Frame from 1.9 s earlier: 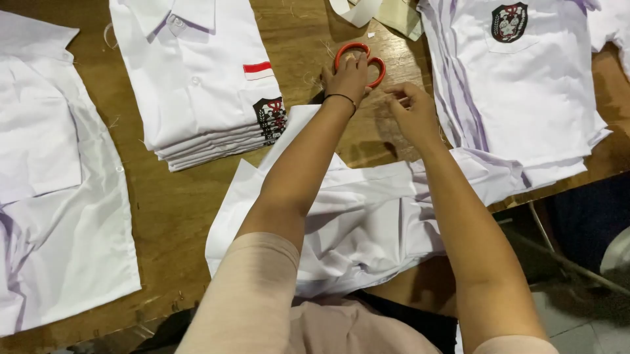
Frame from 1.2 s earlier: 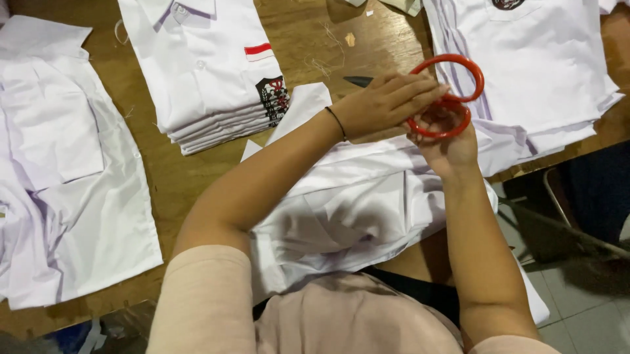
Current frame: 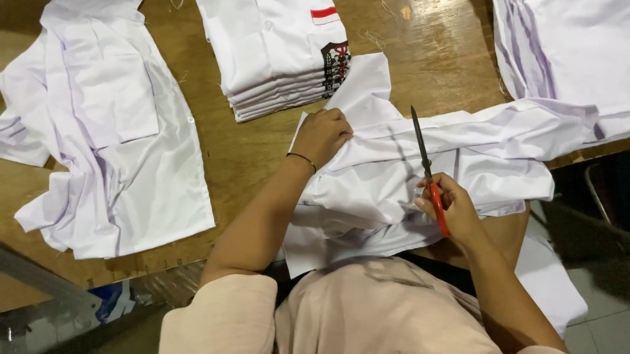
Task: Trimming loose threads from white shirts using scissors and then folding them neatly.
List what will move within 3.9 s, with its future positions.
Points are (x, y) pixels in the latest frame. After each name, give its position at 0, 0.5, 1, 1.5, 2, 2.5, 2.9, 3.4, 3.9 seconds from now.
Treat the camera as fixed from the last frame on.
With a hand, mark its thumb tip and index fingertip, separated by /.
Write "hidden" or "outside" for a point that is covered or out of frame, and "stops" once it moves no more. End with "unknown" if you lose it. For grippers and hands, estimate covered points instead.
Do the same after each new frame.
red-handled scissors: (427, 170) (411, 177) (388, 173) (376, 166) (377, 164) (382, 165) (410, 196) (401, 180) (401, 177)
left hand: (349, 137)/(348, 135) (348, 131)/(346, 129) (344, 129)/(344, 131) (343, 127)/(343, 128) (343, 127)/(343, 127) (343, 123)/(344, 124) (348, 113)/(351, 114) (354, 115)/(357, 117) (355, 120)/(357, 125)
right hand: (416, 202)/(420, 185) (407, 211)/(418, 190) (392, 203)/(406, 177) (379, 196)/(394, 167) (383, 187)/(395, 166) (388, 187)/(400, 167) (424, 206)/(406, 221) (424, 183)/(393, 203) (431, 175)/(397, 195)

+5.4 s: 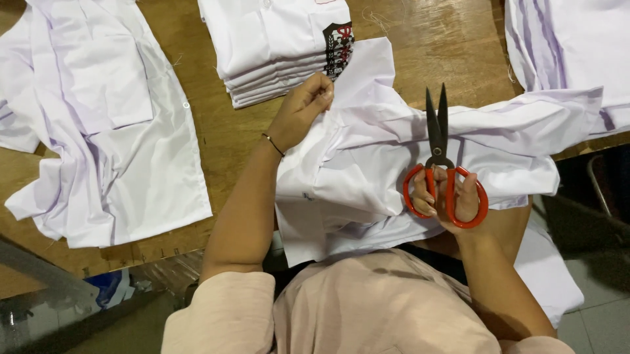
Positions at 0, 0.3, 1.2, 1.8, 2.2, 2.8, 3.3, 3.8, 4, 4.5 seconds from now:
red-handled scissors: (439, 160) (441, 162) (455, 166) (447, 169) (444, 172) (445, 171) (435, 176) stops
left hand: (331, 91)/(330, 97) (291, 100)/(295, 94) (393, 110)/(395, 96) (388, 97)/(392, 94) (387, 98)/(387, 99) (384, 109)/(383, 106) (381, 102)/(374, 103) (387, 115)/(383, 100) (381, 121)/(383, 101) (388, 112)/(386, 104)
right hand: (476, 173)/(417, 177) (475, 171)/(418, 178) (480, 179)/(427, 181) (464, 182)/(421, 184) (458, 188)/(418, 187) (457, 186)/(419, 187) (447, 190)/(412, 191) stops

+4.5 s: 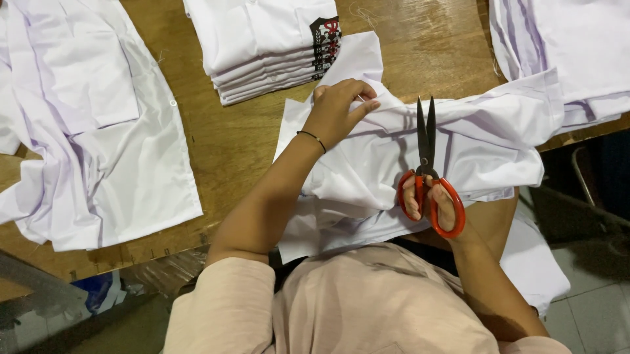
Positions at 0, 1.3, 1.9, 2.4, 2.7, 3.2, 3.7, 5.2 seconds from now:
red-handled scissors: (426, 169) (420, 168) (424, 167) (438, 155) (461, 146) (463, 70) (429, 77) (443, 155)
left hand: (377, 106)/(375, 98) (377, 107)/(368, 104) (372, 98)/(380, 83) (378, 120)/(393, 98) (373, 125)/(397, 102) (389, 110)/(396, 95) (391, 112)/(392, 102) (386, 113)/(401, 109)
right hand: (438, 182)/(404, 183) (431, 183)/(398, 185) (433, 183)/(401, 183) (439, 178)/(412, 169) (440, 166)/(429, 156) (424, 94)/(438, 94) (414, 116)/(423, 98) (471, 163)/(422, 174)

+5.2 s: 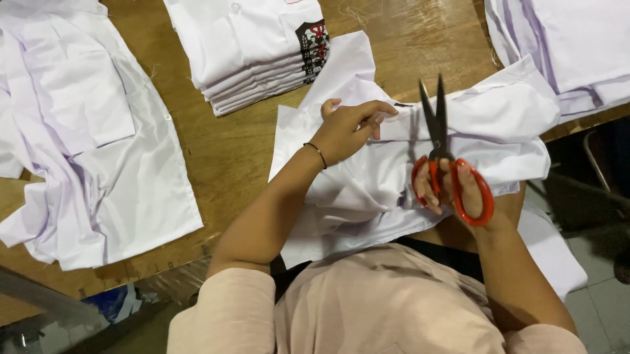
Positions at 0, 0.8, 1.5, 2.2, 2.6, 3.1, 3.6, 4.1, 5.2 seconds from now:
red-handled scissors: (441, 155) (416, 172) (416, 165) (415, 163) (414, 161) (426, 158) (414, 144) (397, 141) (444, 131)
loose white shirt: (389, 157) (393, 155) (394, 149) (394, 149) (393, 147) (395, 143) (388, 141) stops
left hand: (378, 117)/(394, 111) (378, 121)/(390, 114) (378, 121)/(387, 121) (375, 121)/(387, 119) (373, 122)/(387, 122) (368, 99)/(378, 101) (350, 75)/(359, 79) (350, 78)/(358, 84) (344, 77)/(351, 79)
right hand: (469, 162)/(421, 175) (443, 173)/(405, 192) (447, 163)/(413, 184) (444, 162)/(406, 183) (445, 159)/(406, 182) (456, 167)/(415, 191) (411, 172)/(434, 160) (403, 165)/(422, 148) (431, 160)/(454, 148)

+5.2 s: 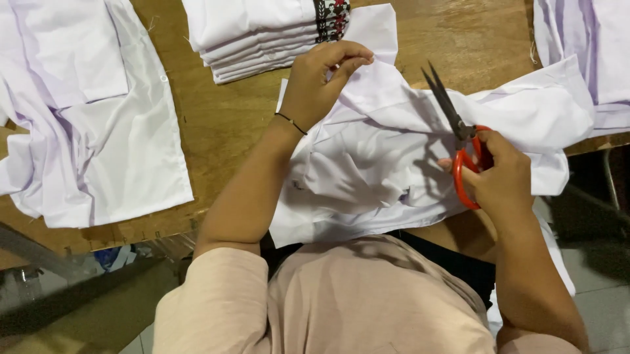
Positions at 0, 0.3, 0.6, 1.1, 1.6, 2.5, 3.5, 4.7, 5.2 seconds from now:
red-handled scissors: (464, 133) (519, 119) (537, 108) (530, 74) (501, 73) (492, 74) (502, 70) (496, 68) (493, 70)
loose white shirt: (399, 140) (402, 144) (400, 145) (409, 151) (396, 158) (377, 166) (376, 158) (372, 159) (367, 158)
left hand: (362, 59)/(370, 63) (299, 93)/(324, 77) (248, 120)/(280, 92) (394, 117)/(389, 92) (343, 126)/(335, 119) (375, 129)/(389, 102) (399, 102)/(406, 99) (429, 112)/(428, 106) (437, 102)/(434, 101)
right hand: (443, 162)/(471, 153) (495, 147)/(521, 145) (524, 137)/(535, 129) (527, 102)/(534, 95) (513, 106)/(509, 93) (503, 110)/(507, 93) (500, 103)/(516, 90) (492, 99)/(506, 83) (491, 99)/(501, 85)

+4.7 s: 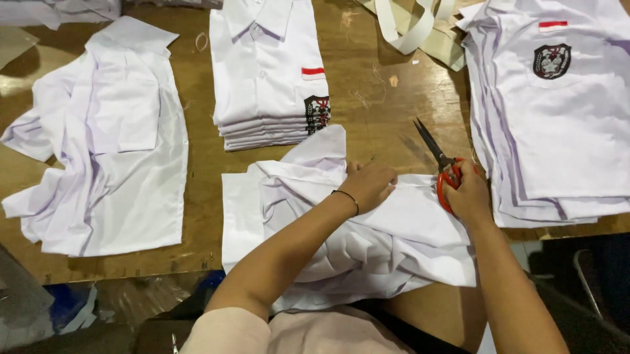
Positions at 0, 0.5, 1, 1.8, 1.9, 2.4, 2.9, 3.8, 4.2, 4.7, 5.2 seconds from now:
red-handled scissors: (444, 162) (442, 163) (442, 165) (442, 165) (443, 163) (471, 171) (450, 229) (439, 225) (439, 225) (448, 222) (426, 215)
left hand: (392, 188)/(392, 184) (400, 182)/(398, 182) (396, 184)/(398, 182) (392, 181)/(392, 180) (395, 183)/(396, 180) (400, 179)/(399, 174) (402, 179)/(402, 185) (402, 177)/(401, 176) (401, 178)/(403, 180) (397, 170)/(397, 168) (369, 146)/(370, 146)
right hand: (444, 185)/(453, 174) (443, 185)/(449, 175) (442, 186)/(448, 176) (444, 185)/(450, 173) (445, 185)/(451, 174) (458, 181)/(471, 181) (460, 222)/(440, 258) (452, 217)/(427, 249) (458, 218)/(434, 250) (472, 224)/(439, 245) (421, 243)/(438, 225)

